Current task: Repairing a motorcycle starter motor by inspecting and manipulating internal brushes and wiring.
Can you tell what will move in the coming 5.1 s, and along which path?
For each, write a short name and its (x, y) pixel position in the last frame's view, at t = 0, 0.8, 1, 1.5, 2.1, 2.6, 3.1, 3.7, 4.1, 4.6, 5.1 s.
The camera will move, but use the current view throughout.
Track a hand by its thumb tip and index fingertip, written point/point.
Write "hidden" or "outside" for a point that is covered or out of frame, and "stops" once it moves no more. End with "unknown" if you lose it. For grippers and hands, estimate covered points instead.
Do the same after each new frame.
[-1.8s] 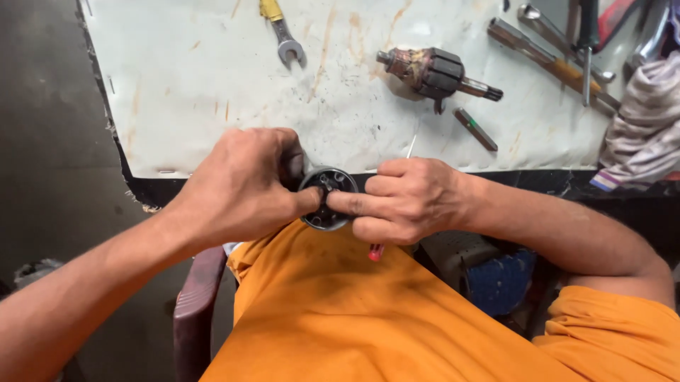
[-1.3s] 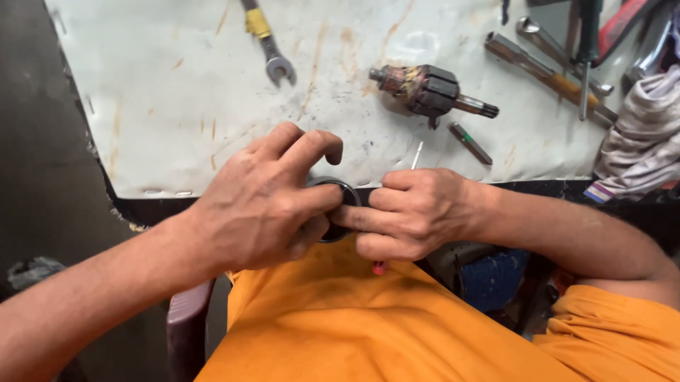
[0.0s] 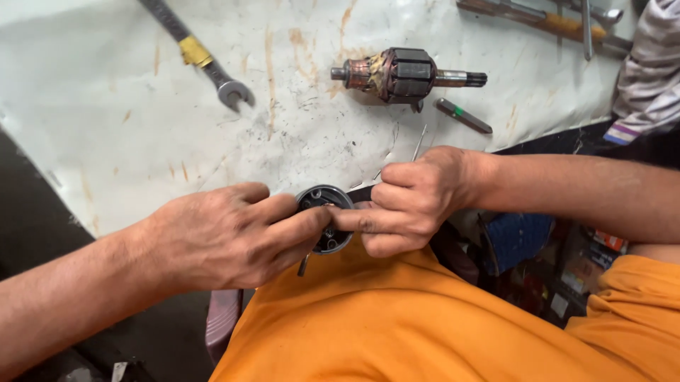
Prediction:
red-handled screwdriver: (402, 186) (463, 189) (476, 141) (517, 46) stops
left hand: (292, 243)/(302, 228) (286, 242)/(304, 234) (279, 240)/(306, 235) (283, 248)/(306, 237) (288, 251)/(315, 230) (290, 254)/(320, 233) (294, 250)/(319, 230) (299, 243)/(312, 233) (308, 252)/(316, 227) (287, 252)/(314, 235) (277, 249)/(302, 237)
right hand: (362, 210)/(396, 215) (410, 213)/(438, 200) (454, 151)/(448, 122) (509, 55)/(518, 20) (339, 264)/(347, 229) (341, 259)/(348, 215) (361, 212)/(363, 191) (356, 225)/(345, 208) (362, 211)/(354, 203) (327, 278)/(355, 239) (347, 239)/(339, 234)

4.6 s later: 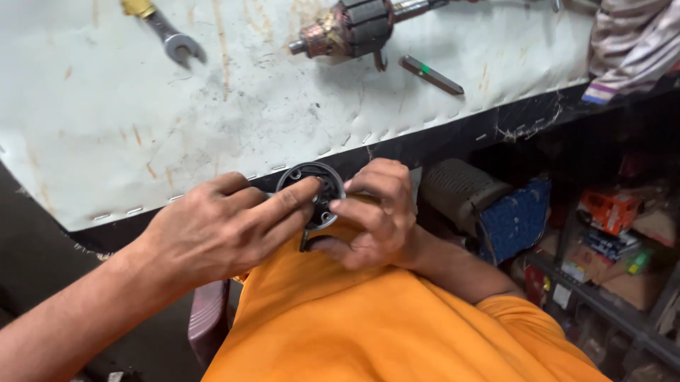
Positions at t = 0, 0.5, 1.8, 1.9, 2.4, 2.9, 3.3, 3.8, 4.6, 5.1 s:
round metal starter motor brush housing: (311, 195) (307, 199) (315, 203) (315, 202) (320, 200) stops
left hand: (272, 225)/(299, 207) (262, 222)/(287, 209) (275, 221)/(277, 210) (279, 209)/(246, 223) (284, 235)/(262, 226) (290, 207)/(261, 217) (293, 212)/(281, 212) (294, 209)/(275, 216) (295, 212)/(308, 201) (294, 202)/(306, 205)
right hand: (313, 246)/(338, 202) (331, 206)/(322, 200) (337, 209)/(329, 195) (338, 204)/(335, 194) (343, 204)/(336, 191) (342, 206)/(343, 195) (341, 207)/(351, 200) (353, 204)/(344, 188) stops

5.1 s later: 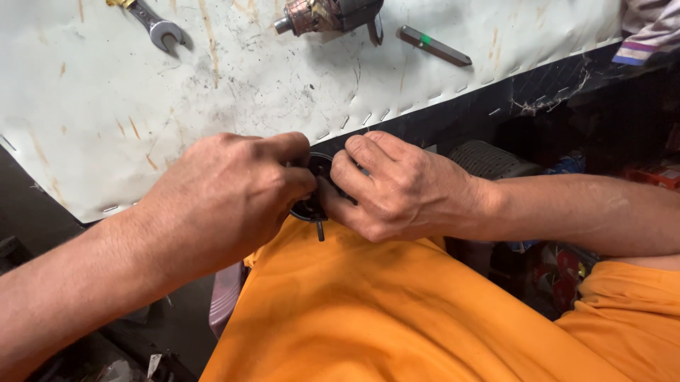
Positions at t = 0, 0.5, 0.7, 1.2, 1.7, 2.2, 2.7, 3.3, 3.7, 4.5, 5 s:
round metal starter motor brush housing: (316, 188) (315, 188) (320, 189) (325, 200) (317, 196) (319, 194) (315, 188) (320, 191) stops
left hand: (286, 190)/(299, 192) (288, 182)/(286, 193) (292, 183)/(273, 202) (289, 197)/(278, 218) (302, 228)/(294, 209) (300, 239)/(305, 202) (286, 223)/(300, 203) (298, 233)/(299, 213) (295, 230)/(295, 216) (306, 209)/(307, 207) (307, 220)/(289, 206)
right hand: (349, 189)/(338, 173) (347, 185)/(331, 173) (350, 180)/(341, 171) (346, 190)/(334, 177) (352, 195)/(342, 187) (348, 196)/(335, 184) (346, 192)/(323, 180) (343, 185)/(333, 179) (343, 184)/(333, 179) (343, 194)/(359, 186) (350, 189)/(346, 182)

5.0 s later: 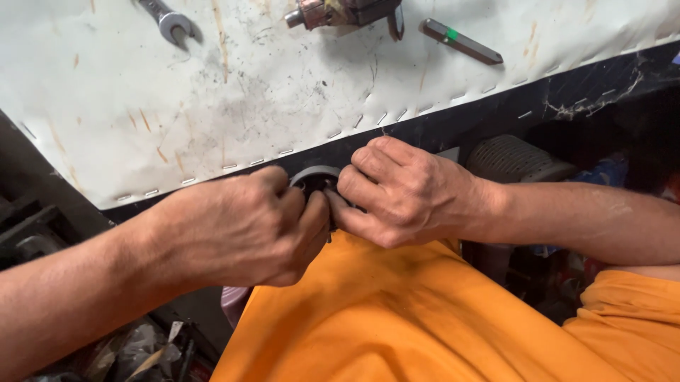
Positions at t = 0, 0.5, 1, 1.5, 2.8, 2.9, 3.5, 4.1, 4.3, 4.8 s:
left hand: (301, 224)/(282, 209) (280, 224)/(303, 207) (278, 232)/(292, 206) (284, 222)/(293, 212) (314, 216)/(306, 210) (315, 219)/(308, 206) (310, 217)/(299, 206) (313, 220)/(304, 206) (316, 217)/(310, 203) (318, 209)/(313, 202)
right hand: (347, 194)/(341, 187) (343, 195)/(358, 192) (334, 184)/(352, 184) (334, 187)/(355, 183) (344, 195)/(328, 185) (345, 197)/(328, 187) (346, 196)/(328, 189) (348, 202)/(327, 194) (352, 205)/(326, 196) (361, 205)/(338, 193)

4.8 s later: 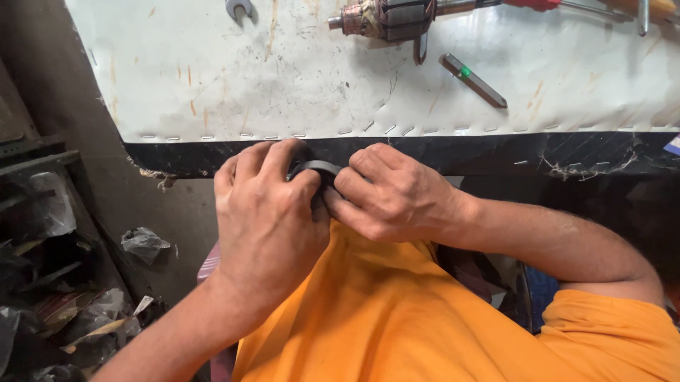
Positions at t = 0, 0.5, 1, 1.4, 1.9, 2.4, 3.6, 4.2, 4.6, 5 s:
left hand: (315, 194)/(312, 185) (315, 216)/(321, 175) (297, 225)/(300, 191) (311, 207)/(290, 196) (313, 197)/(298, 197) (314, 200)/(303, 186) (314, 199)/(305, 187) (305, 200)/(299, 187) (305, 201)/(298, 183) (321, 215)/(301, 182)
right hand: (354, 202)/(336, 183) (353, 199)/(338, 185) (350, 195)/(333, 183) (349, 194)/(333, 181) (349, 195)/(331, 177) (346, 193)/(328, 178) (347, 197)/(328, 182) (340, 191)/(319, 184) (337, 185)/(316, 181) (344, 190)/(317, 181)

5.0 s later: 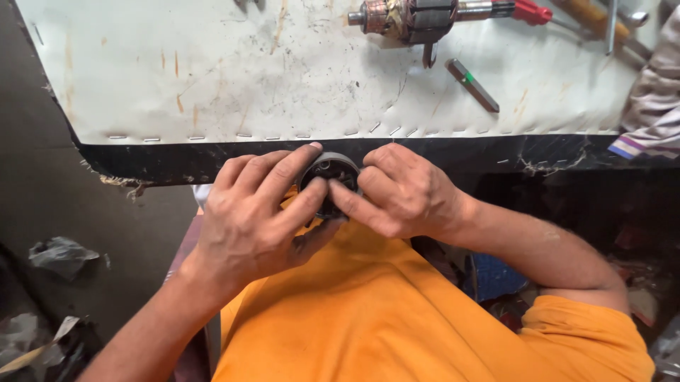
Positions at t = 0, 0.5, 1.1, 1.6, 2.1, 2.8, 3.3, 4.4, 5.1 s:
left hand: (335, 217)/(318, 181) (331, 231)/(313, 188) (327, 226)/(320, 194) (328, 226)/(323, 195) (317, 225)/(313, 184) (302, 219)/(316, 174) (319, 193)/(316, 191) (319, 194)/(324, 192) (336, 223)/(329, 197)
right hand: (358, 191)/(335, 181) (355, 192)/(329, 187) (345, 195)/(336, 190) (338, 226)/(341, 198) (355, 188)/(363, 180) (364, 187)/(366, 161) (331, 207)/(353, 164) (330, 199)/(357, 168) (361, 195)/(345, 192)

